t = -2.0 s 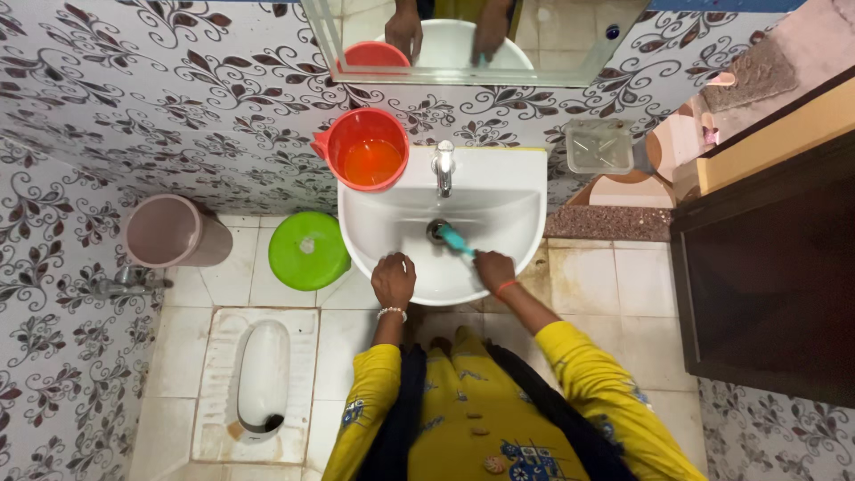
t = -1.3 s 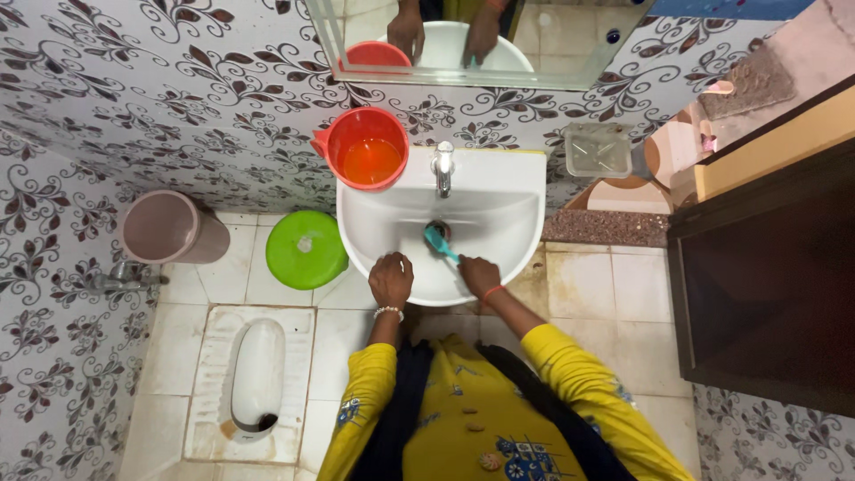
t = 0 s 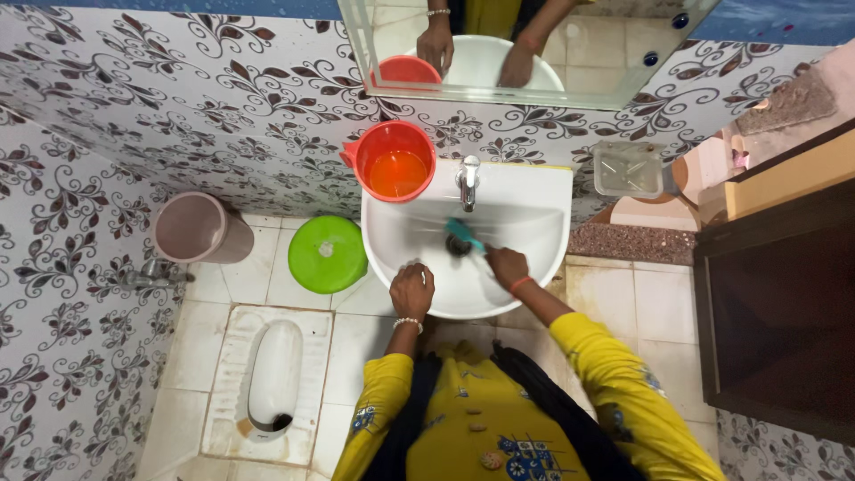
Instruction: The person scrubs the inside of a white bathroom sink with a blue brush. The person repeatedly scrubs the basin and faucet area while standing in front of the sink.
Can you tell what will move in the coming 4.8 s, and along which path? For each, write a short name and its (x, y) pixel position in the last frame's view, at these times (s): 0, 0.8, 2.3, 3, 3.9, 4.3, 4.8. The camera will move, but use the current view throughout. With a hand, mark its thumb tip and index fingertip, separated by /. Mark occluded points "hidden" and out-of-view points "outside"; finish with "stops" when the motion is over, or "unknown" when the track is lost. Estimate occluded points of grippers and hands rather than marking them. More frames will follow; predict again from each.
turquoise scrub brush: (468, 239) (494, 240) (508, 260) (463, 273) (500, 258) (460, 267) (523, 230)
right hand: (484, 255)/(484, 247) (506, 257)/(510, 255) (526, 276)/(527, 276) (481, 288)/(482, 284) (515, 270)/(517, 276) (466, 277)/(471, 280) (540, 244)/(542, 246)

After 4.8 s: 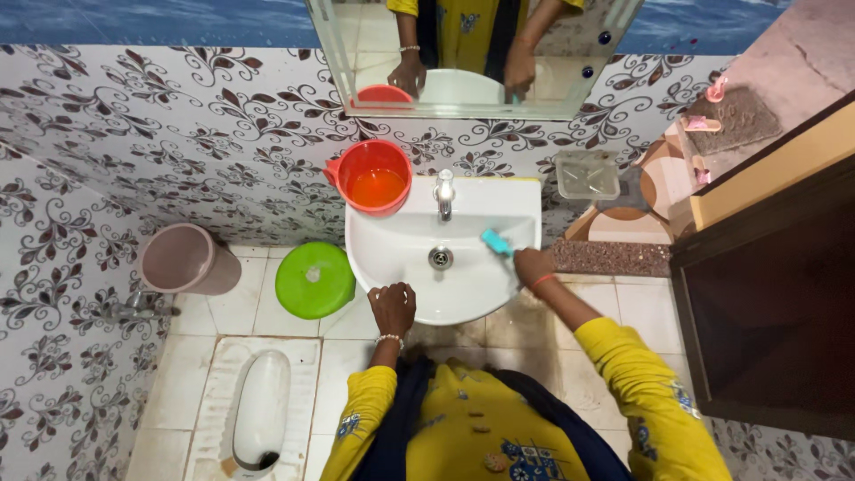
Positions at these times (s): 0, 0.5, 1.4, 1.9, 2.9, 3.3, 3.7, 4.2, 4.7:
turquoise scrub brush: (500, 246) (415, 287) (405, 280) (499, 252) (460, 284) (454, 288) (485, 275) (480, 267) (420, 286)
right hand: (517, 257)/(519, 259) (432, 301)/(433, 299) (431, 300)/(434, 300) (515, 264)/(516, 266) (473, 294)/(474, 293) (471, 295)/(472, 294) (499, 279)/(502, 281) (492, 277)/(496, 277) (436, 299)/(439, 298)

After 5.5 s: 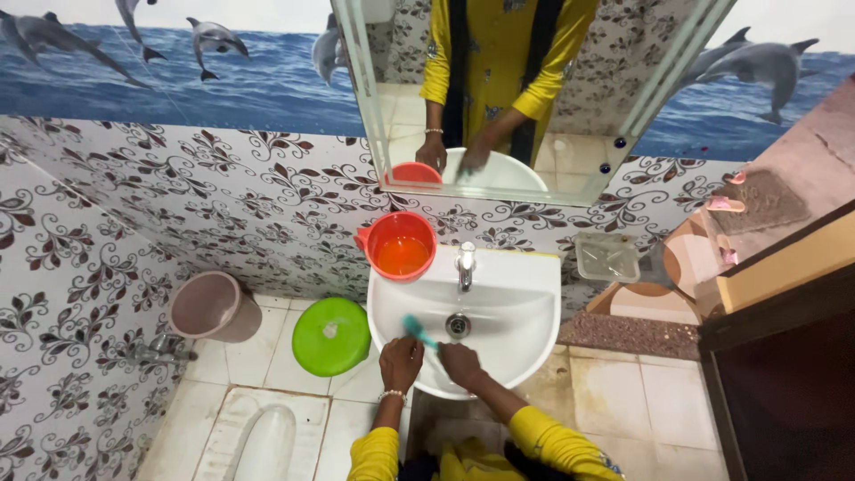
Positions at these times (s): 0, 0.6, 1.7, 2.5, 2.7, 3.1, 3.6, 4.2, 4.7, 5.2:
turquoise scrub brush: (421, 334) (491, 330) (428, 353) (438, 351) (488, 339) (451, 331) (461, 350) (446, 357) (415, 323) (452, 372)
right hand: (439, 354)/(443, 354) (501, 339)/(505, 341) (443, 371)/(446, 366) (460, 369)/(461, 366) (498, 353)/(503, 355) (460, 347)/(466, 350) (480, 365)/(480, 363) (465, 373)/(468, 370) (431, 345)/(434, 341) (478, 388)/(476, 381)

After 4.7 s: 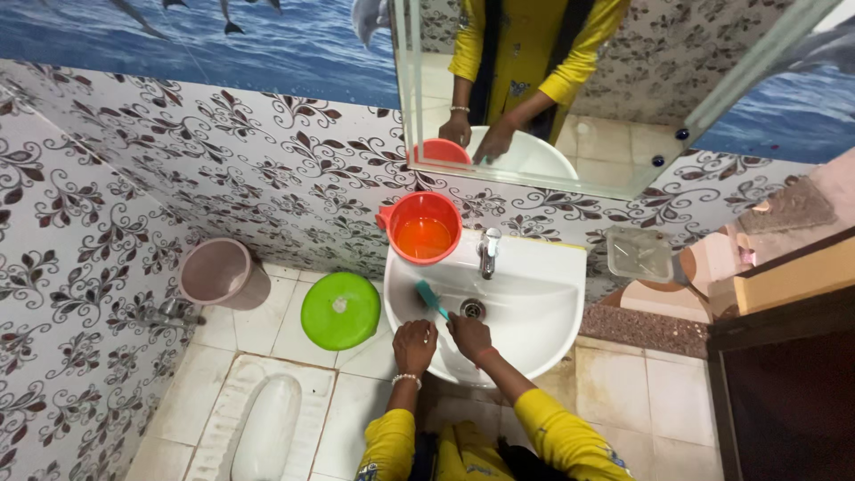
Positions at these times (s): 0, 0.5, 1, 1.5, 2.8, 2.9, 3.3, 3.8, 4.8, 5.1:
turquoise scrub brush: (433, 302) (467, 353) (455, 342) (435, 315) (454, 345) (438, 329) (438, 322) (429, 314) (431, 304) (459, 343)
right hand: (447, 324)/(450, 320) (493, 371)/(490, 364) (476, 360)/(473, 353) (450, 338)/(451, 332) (477, 359)/(474, 352) (461, 345)/(460, 338) (459, 343)/(460, 337) (449, 330)/(449, 323) (450, 324)/(450, 317) (483, 356)/(480, 351)

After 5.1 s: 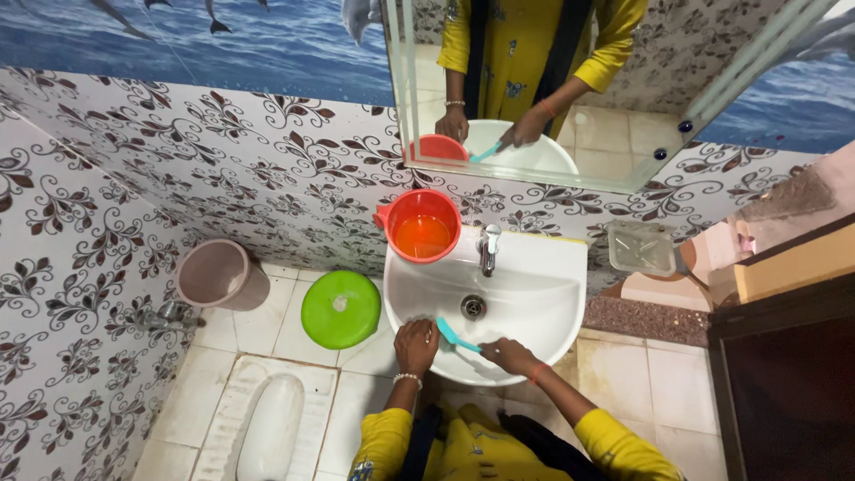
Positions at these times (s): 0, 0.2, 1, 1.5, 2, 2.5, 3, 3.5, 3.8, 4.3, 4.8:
turquoise scrub brush: (457, 339) (448, 333) (453, 298) (453, 297) (421, 289) (480, 327) (486, 336) (465, 339) (479, 345) (486, 340) (532, 317)
right hand: (481, 352)/(477, 347) (468, 348)/(466, 341) (464, 317)/(470, 312) (464, 315)/(466, 312) (440, 315)/(438, 306) (495, 345)/(496, 344) (501, 353)/(505, 352) (480, 358)/(482, 356) (492, 355)/(495, 359) (498, 352)/(500, 351) (550, 333)/(550, 333)

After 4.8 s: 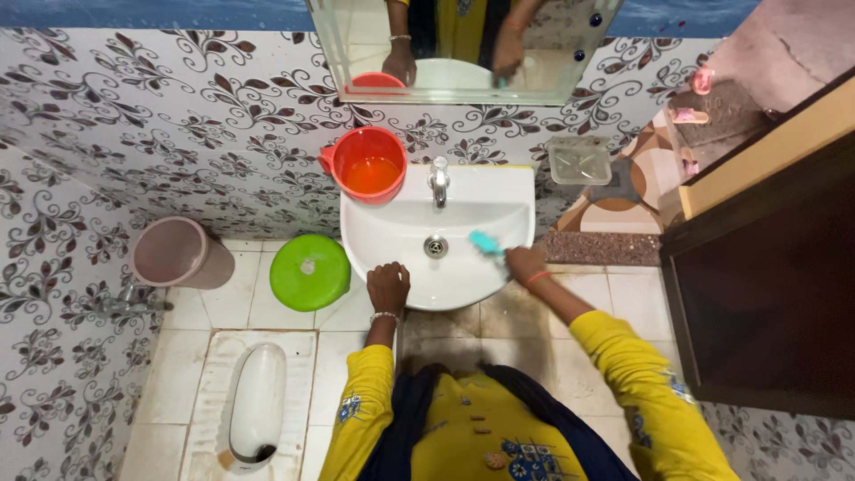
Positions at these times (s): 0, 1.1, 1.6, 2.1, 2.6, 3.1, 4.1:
turquoise scrub brush: (490, 246) (459, 260) (478, 251) (408, 267) (490, 236) (419, 275) (461, 271)
right hand: (508, 257)/(509, 257) (475, 272)/(475, 271) (487, 257)/(490, 260) (426, 287)/(429, 284) (509, 252)/(510, 253) (438, 290)/(441, 291) (475, 283)/(478, 282)

